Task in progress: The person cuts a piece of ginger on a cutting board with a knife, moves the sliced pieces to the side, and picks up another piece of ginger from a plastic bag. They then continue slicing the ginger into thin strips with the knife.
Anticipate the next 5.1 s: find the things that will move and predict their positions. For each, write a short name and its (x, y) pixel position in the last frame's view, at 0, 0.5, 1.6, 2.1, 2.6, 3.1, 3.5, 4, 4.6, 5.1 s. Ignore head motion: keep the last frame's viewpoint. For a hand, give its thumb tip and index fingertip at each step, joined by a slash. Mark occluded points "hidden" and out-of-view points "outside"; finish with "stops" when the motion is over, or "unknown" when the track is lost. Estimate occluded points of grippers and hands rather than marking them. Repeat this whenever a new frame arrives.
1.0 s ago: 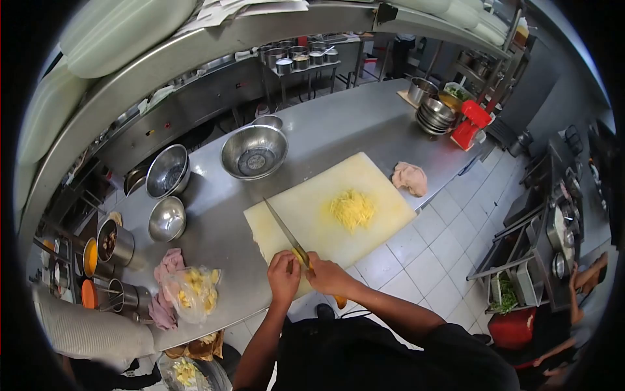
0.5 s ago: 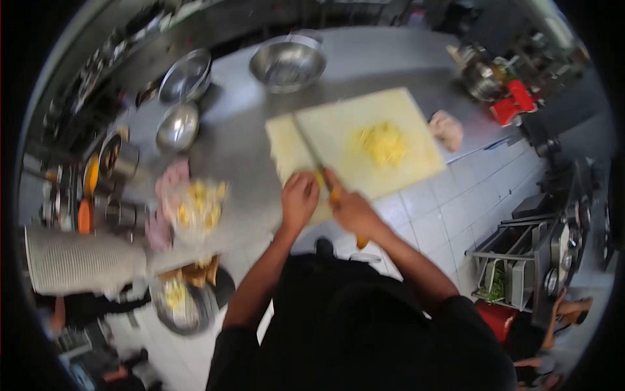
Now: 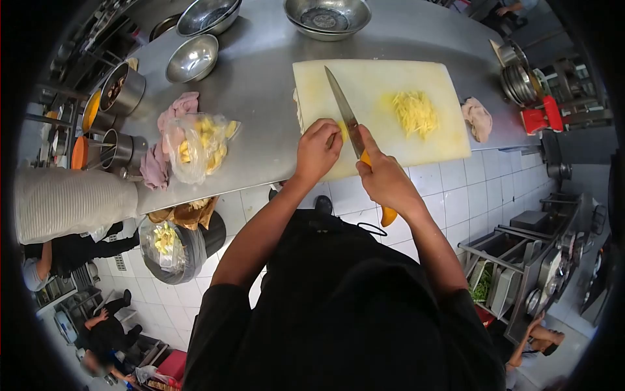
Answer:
knife with orange handle: (354, 133) (353, 136) (347, 129) (345, 122) (353, 131) (350, 130) (351, 126) (351, 132) stops
right hand: (361, 166)/(366, 130) (359, 167)/(365, 130) (352, 159)/(358, 120) (350, 153)/(354, 114) (361, 159)/(362, 121) (354, 159)/(358, 121) (358, 153)/(359, 116) (357, 161)/(360, 123) (360, 159)/(361, 121) (356, 164)/(361, 126)

